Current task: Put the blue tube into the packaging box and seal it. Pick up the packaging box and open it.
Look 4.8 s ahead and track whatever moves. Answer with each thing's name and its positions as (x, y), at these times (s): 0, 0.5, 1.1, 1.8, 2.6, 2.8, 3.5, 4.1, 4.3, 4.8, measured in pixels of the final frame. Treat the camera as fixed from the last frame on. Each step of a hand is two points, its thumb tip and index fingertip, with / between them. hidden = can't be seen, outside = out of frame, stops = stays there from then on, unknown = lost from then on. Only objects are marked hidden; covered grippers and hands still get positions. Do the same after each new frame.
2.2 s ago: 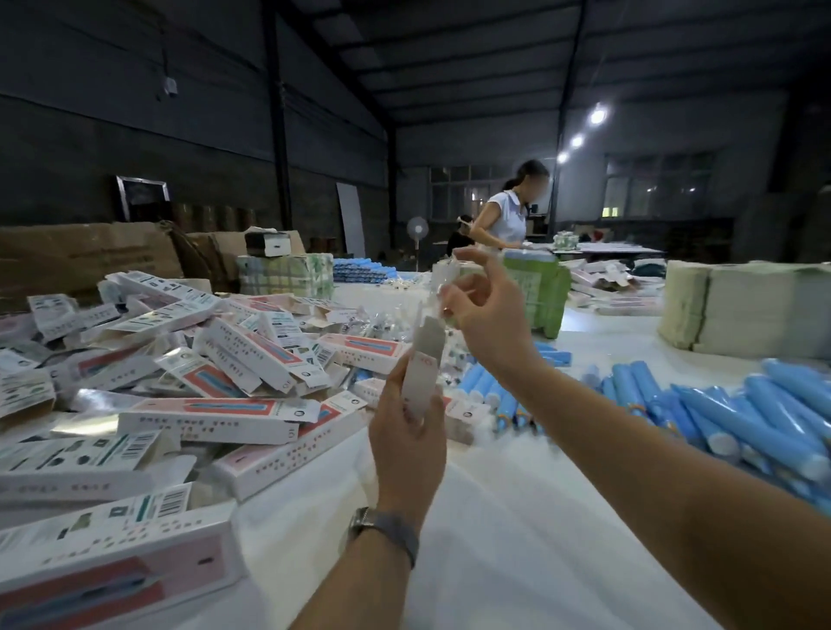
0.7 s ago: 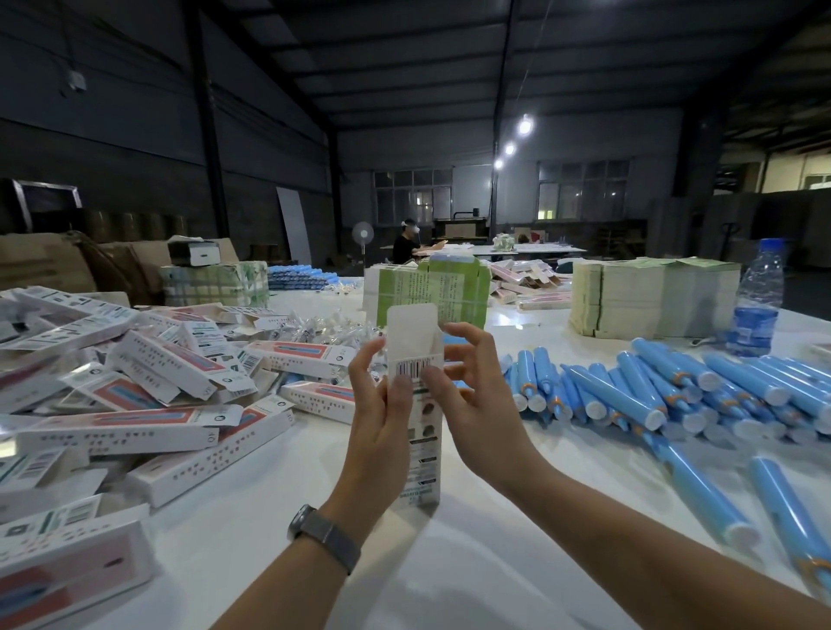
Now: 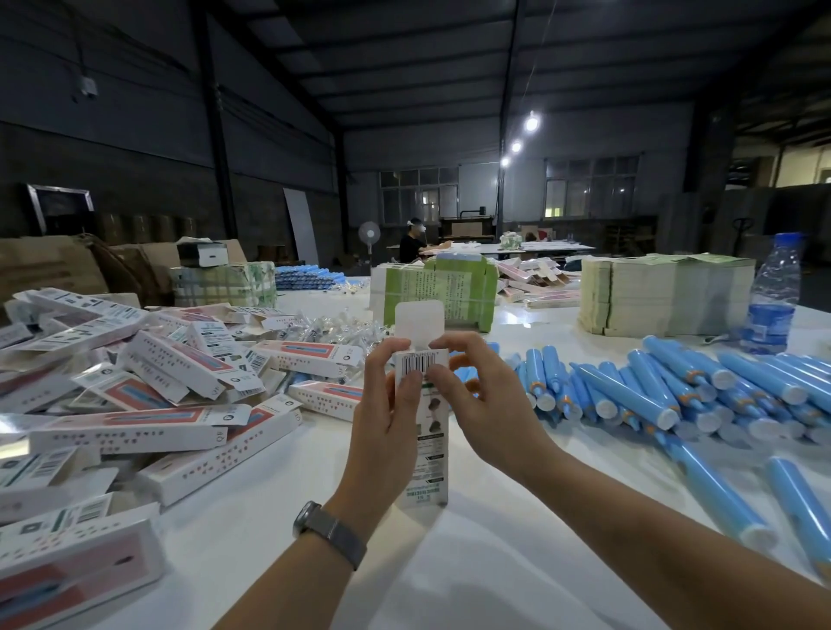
white and pink packaging box: (423, 422) (422, 423) (427, 429) (430, 426) (422, 429) (420, 429) (422, 427) (419, 424) (460, 410) outside
left hand: (415, 367)/(416, 346) (415, 372)/(394, 341) (427, 373)/(422, 341) (430, 376)/(426, 333) (418, 374)/(416, 357) (418, 374)/(419, 359) (413, 373)/(420, 357) (402, 362)/(417, 335) (413, 369)/(418, 331) (408, 400)/(413, 382)
right hand: (429, 361)/(429, 349) (427, 362)/(430, 311) (425, 358)/(413, 346) (431, 345)/(420, 341) (447, 333)/(441, 344) (452, 333)/(440, 347) (445, 346)/(432, 353) (396, 414)/(429, 324) (418, 388)/(453, 298) outside

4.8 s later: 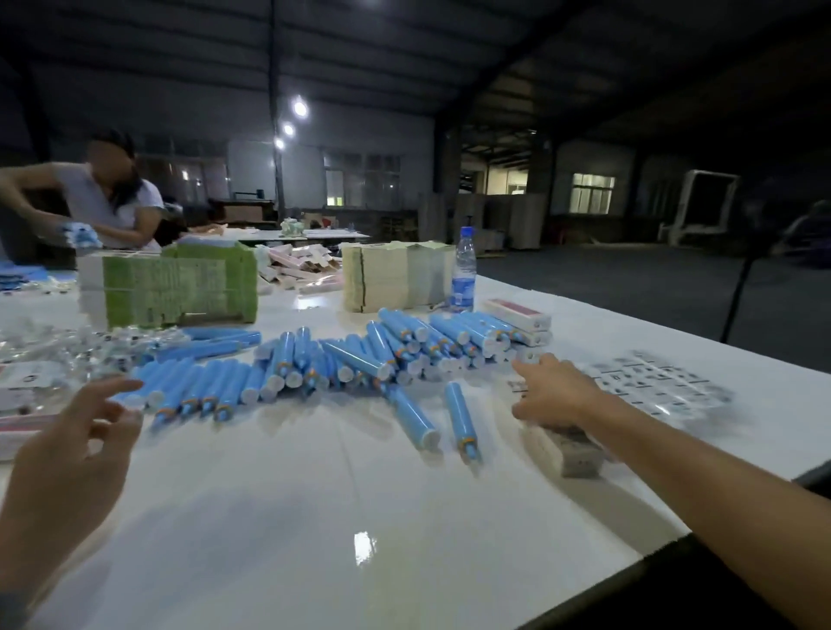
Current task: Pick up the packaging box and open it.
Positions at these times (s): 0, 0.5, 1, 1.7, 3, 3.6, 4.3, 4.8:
white and pink packaging box: (558, 431) (574, 420) hidden hidden hidden hidden hidden hidden
blue tube: hidden hidden hidden hidden (214, 350) (96, 246) hidden hidden
left hand: (119, 405)/(129, 384) (147, 415)/(159, 398) (63, 428)/(87, 410) outside (43, 384)/(50, 368) (66, 388)/(51, 370) (41, 384)/(20, 369) outside
right hand: (516, 408)/(513, 367) (356, 385)/(349, 355) (166, 451)/(163, 424) (153, 449)/(156, 424) (208, 337)/(213, 336) (90, 201)/(137, 147) (19, 339)/(24, 339) (107, 372)/(87, 355)

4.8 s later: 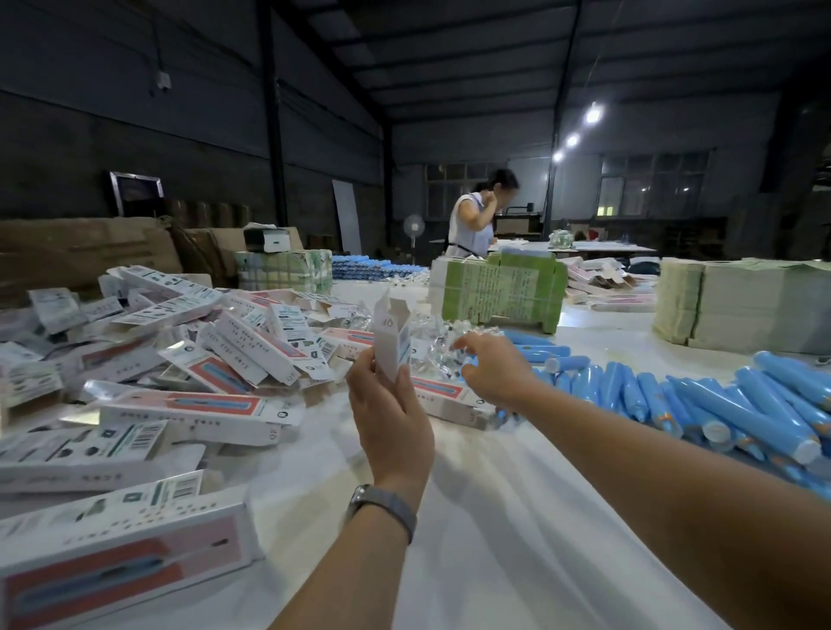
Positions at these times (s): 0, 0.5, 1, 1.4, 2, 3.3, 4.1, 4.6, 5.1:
white and pink packaging box: (392, 353) (406, 341) (424, 346) (534, 392) (537, 401) (538, 429) (527, 429) (533, 431) (525, 429)
small clear plastic packet: hidden hidden (475, 286) (573, 318) hidden hidden hidden hidden hidden
left hand: (398, 367)/(374, 349) (413, 367)/(395, 342) (416, 370)/(403, 353) (507, 394)/(495, 375) (512, 390)/(499, 366) (492, 362)/(511, 332) (493, 361)/(483, 321) (496, 362)/(502, 327) (495, 362)/(501, 331)
right hand: (467, 364)/(454, 346) (425, 367)/(426, 366) (485, 263)/(476, 269) (586, 294)/(602, 256) (540, 338)/(539, 329) (523, 372)/(535, 334) (513, 372)/(516, 315) (515, 337)/(516, 347) (506, 340)/(512, 344)

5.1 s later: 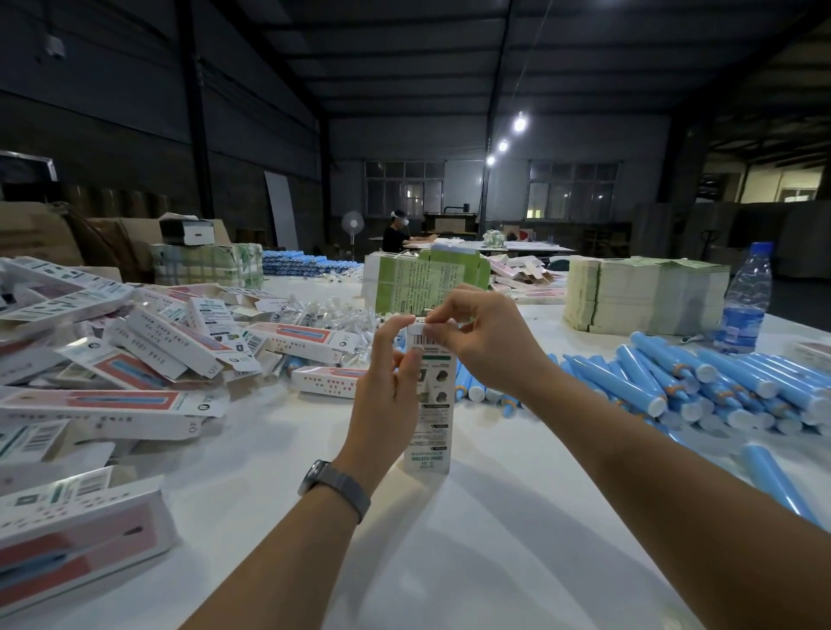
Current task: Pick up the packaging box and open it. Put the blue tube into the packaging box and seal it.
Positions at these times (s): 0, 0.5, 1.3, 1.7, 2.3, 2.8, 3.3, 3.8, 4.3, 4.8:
white and pink packaging box: (430, 396) (431, 395) (428, 398) (434, 396) (562, 370) outside outside hidden hidden hidden
white and pink packaging box: (179, 340) (179, 340) (179, 340) (179, 340) (179, 340) (179, 340) (179, 340) (179, 340) (211, 331) (411, 371)
left hand: (414, 345)/(418, 317) (417, 346)/(414, 311) (416, 347)/(418, 319) (405, 345)/(415, 312) (374, 382)/(384, 341) (364, 390)/(371, 366) (394, 397)/(408, 374) (268, 389)/(283, 345) (301, 327)/(297, 328) (414, 339)/(406, 345)
right hand: (422, 325)/(428, 328) (423, 311)/(417, 314) (445, 337)/(429, 318) (425, 357)/(439, 303) (517, 330)/(540, 276) outside (471, 427)/(472, 404) (414, 429)/(411, 408) (414, 427)/(411, 404) (402, 427)/(415, 409)

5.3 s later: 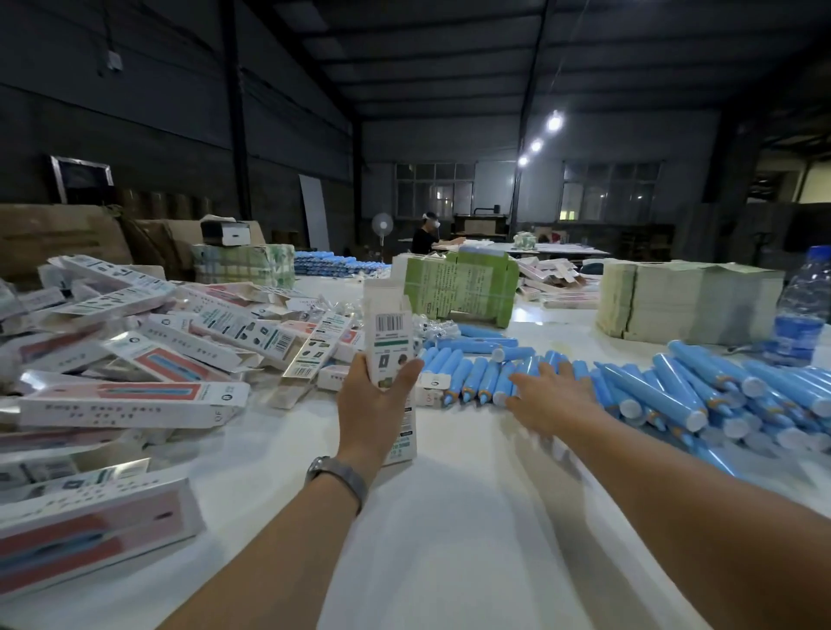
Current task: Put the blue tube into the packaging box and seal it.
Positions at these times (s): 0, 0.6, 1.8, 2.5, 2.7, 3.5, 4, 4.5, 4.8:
white and pink packaging box: (392, 379) (395, 381) (304, 338) (315, 340) (342, 344) (398, 351) (420, 392) (427, 402) (431, 404)
blue tube: (530, 377) (490, 331) hidden hidden hidden hidden hidden hidden hidden
small clear plastic packet: hidden hidden hidden (387, 328) (399, 276) (429, 306) hidden hidden hidden
left hand: (419, 362)/(397, 356) (391, 349)/(401, 360) (333, 353)/(318, 359) (343, 354)/(330, 359) (367, 352)/(348, 337) (445, 368)/(421, 377) (444, 364)/(425, 310) (429, 345)/(428, 326) (439, 349)/(436, 324)
right hand: (512, 396)/(512, 380) (482, 329)/(491, 320) (408, 347)/(396, 341) (392, 316)/(387, 308) (410, 251)/(402, 245) (425, 317)/(422, 288) (431, 314)/(452, 294) (441, 336)/(440, 329) (447, 340)/(453, 320)

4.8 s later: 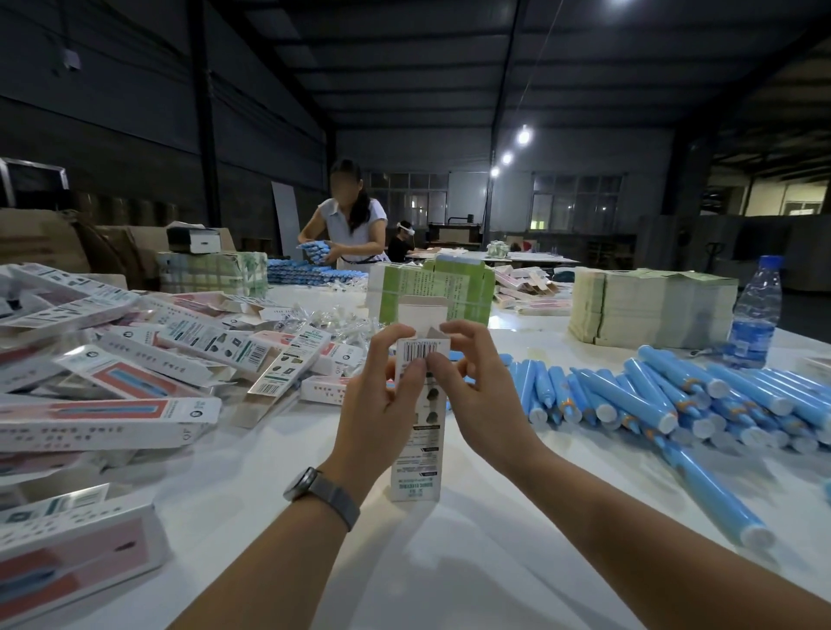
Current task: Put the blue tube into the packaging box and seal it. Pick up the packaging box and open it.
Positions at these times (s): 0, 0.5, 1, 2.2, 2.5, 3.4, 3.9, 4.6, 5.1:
white and pink packaging box: (419, 418) (417, 419) (415, 418) (418, 418) (417, 418) (414, 420) (418, 422) (623, 438) outside
left hand: (422, 359)/(418, 334) (418, 361)/(413, 333) (421, 356)/(404, 312) (424, 369)/(409, 320) (426, 372)/(409, 321) (423, 371)/(403, 336) (422, 359)/(403, 336) (393, 375)/(401, 342) (401, 386)/(408, 369)
right hand: (430, 350)/(435, 330) (419, 345)/(439, 325) (425, 346)/(407, 330) (414, 325)/(406, 328) (409, 328)/(408, 336) (439, 353)/(410, 326) (433, 371)/(409, 325) (563, 369)/(572, 340) (781, 485)/(803, 486)

